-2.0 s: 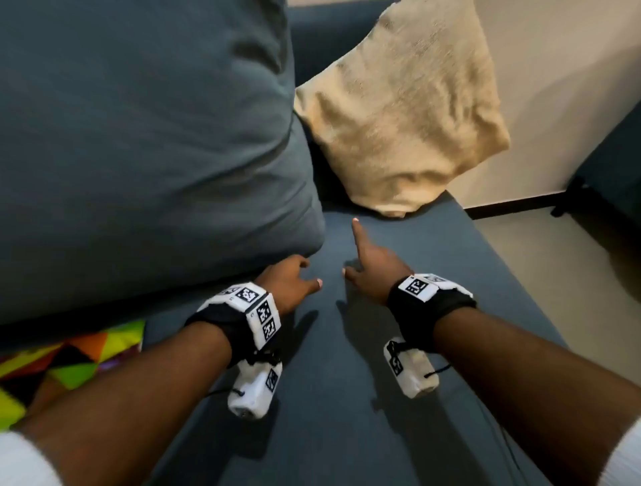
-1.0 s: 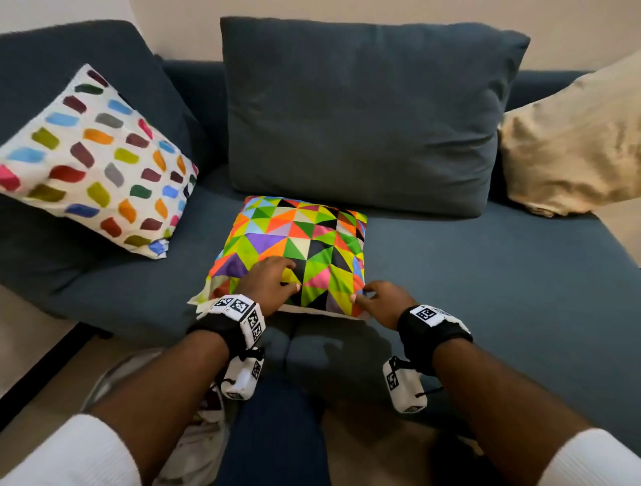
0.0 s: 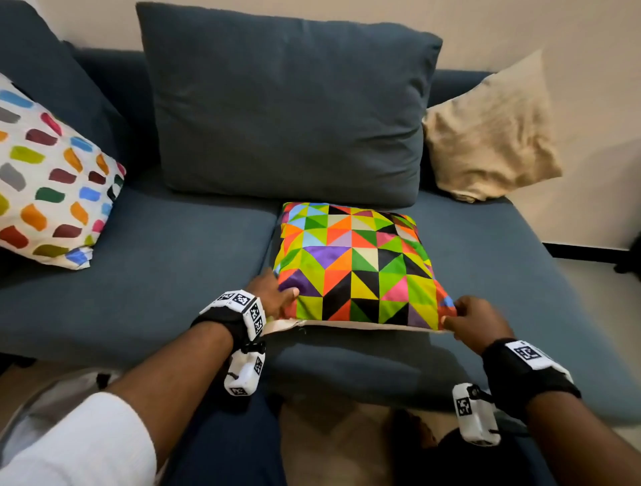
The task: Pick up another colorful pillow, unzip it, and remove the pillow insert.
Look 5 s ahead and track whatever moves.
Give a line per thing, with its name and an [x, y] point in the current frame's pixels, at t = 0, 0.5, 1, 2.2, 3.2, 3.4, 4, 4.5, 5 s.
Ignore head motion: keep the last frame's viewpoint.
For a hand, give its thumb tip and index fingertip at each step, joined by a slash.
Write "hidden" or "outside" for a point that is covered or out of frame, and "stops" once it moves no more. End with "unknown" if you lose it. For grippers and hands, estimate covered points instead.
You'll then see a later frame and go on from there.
colorful triangle-patterned pillow cover with cream back: [356, 266] [370, 253] [381, 179] [346, 302] [359, 308] stops
left hand: [297, 291]/[280, 278] [312, 268]/[323, 268] [328, 173]/[322, 157] [275, 239]/[280, 237] [367, 224]/[359, 226] [368, 217]/[359, 219] stops
right hand: [444, 319]/[450, 318] [342, 315]/[357, 248] [451, 181]/[445, 184] [434, 348]/[443, 351] [375, 230]/[369, 223] [378, 222]/[374, 219] [377, 218]/[376, 218] [377, 220]/[378, 222] [379, 225]/[376, 222]

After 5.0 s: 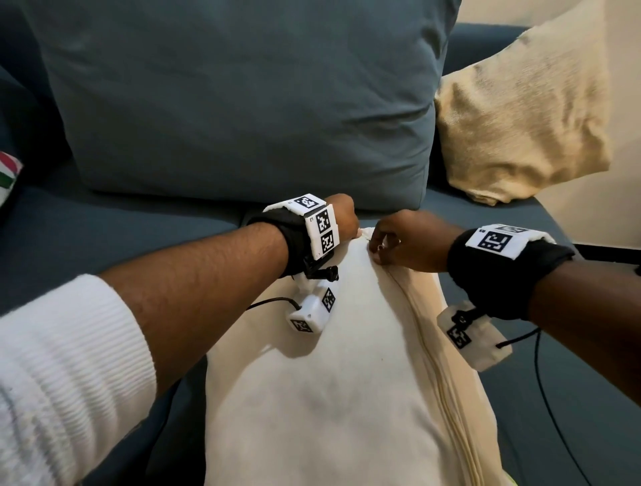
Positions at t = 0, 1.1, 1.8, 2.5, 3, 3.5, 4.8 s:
colorful triangle-patterned pillow cover with cream back: [346, 381] [347, 414] [334, 412] [323, 376] [335, 361] [361, 428] [188, 485]
white pillow insert: hidden hidden [424, 401] [401, 340] [412, 310] [458, 369] [297, 478]
left hand: [357, 231]/[343, 236] [388, 352]/[390, 342] [423, 378]/[383, 316] [465, 437]/[446, 374] [475, 430]/[467, 384] [452, 337]/[455, 310] outside
right hand: [374, 257]/[370, 251] [438, 410]/[428, 407] outside outside [503, 441]/[499, 423] [508, 482]/[484, 429] [362, 270]/[286, 194]

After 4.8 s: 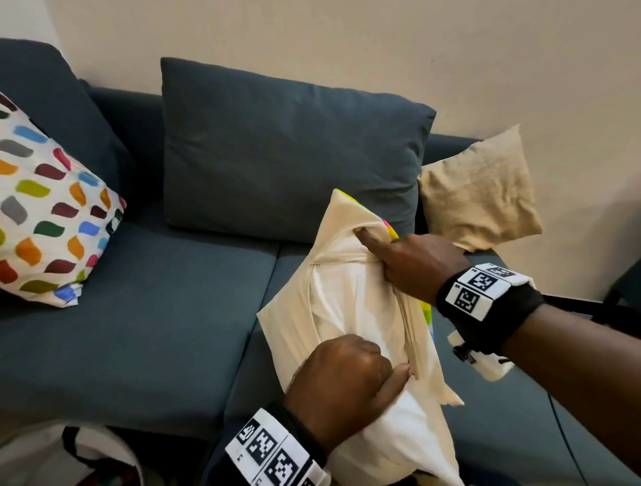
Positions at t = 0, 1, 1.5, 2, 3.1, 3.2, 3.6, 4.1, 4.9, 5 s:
colorful triangle-patterned pillow cover with cream back: [320, 336] [351, 383] [356, 373] [407, 348] [386, 333] [380, 337] [403, 338] [417, 357] [425, 382] [425, 385]
white pillow insert: [366, 331] [401, 352] [398, 346] [396, 273] [398, 262] [392, 266] [400, 277] [429, 289] [436, 312] [440, 314]
left hand: [407, 363]/[368, 388] [368, 258]/[378, 258] [401, 232]/[409, 238] [450, 228]/[448, 186] [417, 215]/[398, 216] [405, 212]/[386, 213] [436, 245]/[430, 228] [364, 275]/[345, 268] [353, 303]/[353, 312] [348, 312]/[346, 326]
right hand: [387, 260]/[354, 227] [389, 230]/[380, 228] [433, 255]/[423, 215] [473, 225]/[486, 212] [409, 284]/[419, 265] [406, 293]/[418, 275] [412, 284]/[440, 237] [493, 286]/[500, 259] [436, 267]/[445, 279] [454, 268]/[464, 280]

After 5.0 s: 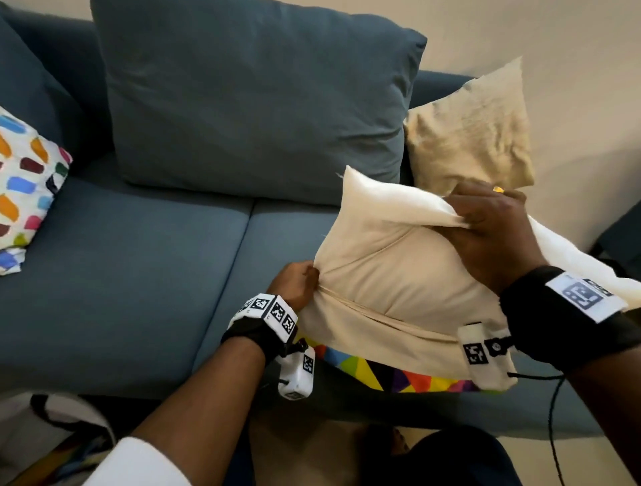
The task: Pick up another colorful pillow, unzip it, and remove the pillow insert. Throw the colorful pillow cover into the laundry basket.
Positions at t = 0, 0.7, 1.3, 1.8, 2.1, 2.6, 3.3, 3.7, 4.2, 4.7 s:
colorful triangle-patterned pillow cover with cream back: [396, 346] [397, 363] [363, 335] [348, 327] [344, 328] [354, 328] [355, 319] [359, 312] [171, 328] outside
white pillow insert: [411, 271] [410, 268] [361, 244] [319, 230] [317, 216] [343, 203] [459, 265] [448, 262] stops
left hand: [316, 270]/[314, 286] [328, 233]/[318, 196] [376, 193]/[363, 193] [282, 170]/[282, 179] [263, 159]/[264, 162] [351, 275]/[305, 212] [351, 354]/[343, 290] [309, 301]/[318, 287] [127, 354]/[136, 284] outside
right hand: [429, 216]/[440, 230] [497, 280]/[501, 252] [402, 285]/[414, 246] [393, 285]/[397, 262] [401, 307]/[409, 269] [391, 239]/[395, 235] [500, 294]/[508, 304] [444, 286]/[468, 260] [183, 316]/[166, 318] outside

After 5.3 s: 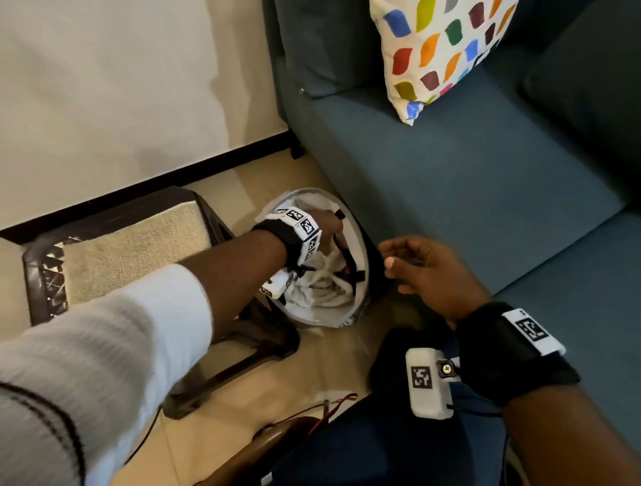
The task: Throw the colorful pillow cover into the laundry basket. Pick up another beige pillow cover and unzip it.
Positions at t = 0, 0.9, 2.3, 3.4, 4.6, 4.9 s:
colorful triangle-patterned pillow cover with cream back: [322, 273] [271, 273] hidden hidden hidden hidden
beige zippered pillow cover: [135, 256] [119, 278] outside outside outside outside
left hand: [332, 250]/[341, 233] [188, 316]/[187, 301] outside outside outside outside
right hand: [382, 259]/[375, 251] [206, 330]/[212, 289] outside outside outside outside

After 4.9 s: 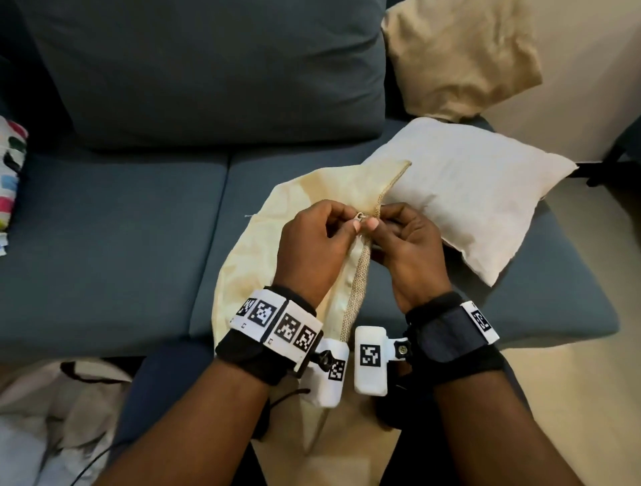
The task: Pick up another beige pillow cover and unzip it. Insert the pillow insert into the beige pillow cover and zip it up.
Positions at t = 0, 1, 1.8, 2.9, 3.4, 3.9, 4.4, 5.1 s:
beige zippered pillow cover: [290, 261] [354, 269] [376, 251] [309, 195] [222, 167] [241, 195] [253, 233] [259, 232]
left hand: [357, 221]/[355, 217] [294, 201]/[294, 208] [261, 198]/[254, 195] [152, 132]/[139, 126] outside [99, 97]/[97, 91] [165, 264]/[147, 259] [255, 218]/[240, 212]
right hand: [365, 222]/[369, 217] [395, 172]/[415, 178] [504, 128]/[512, 116] outside [488, 1]/outside [353, 80]/[357, 73] [340, 252]/[352, 261] [381, 222]/[387, 218]

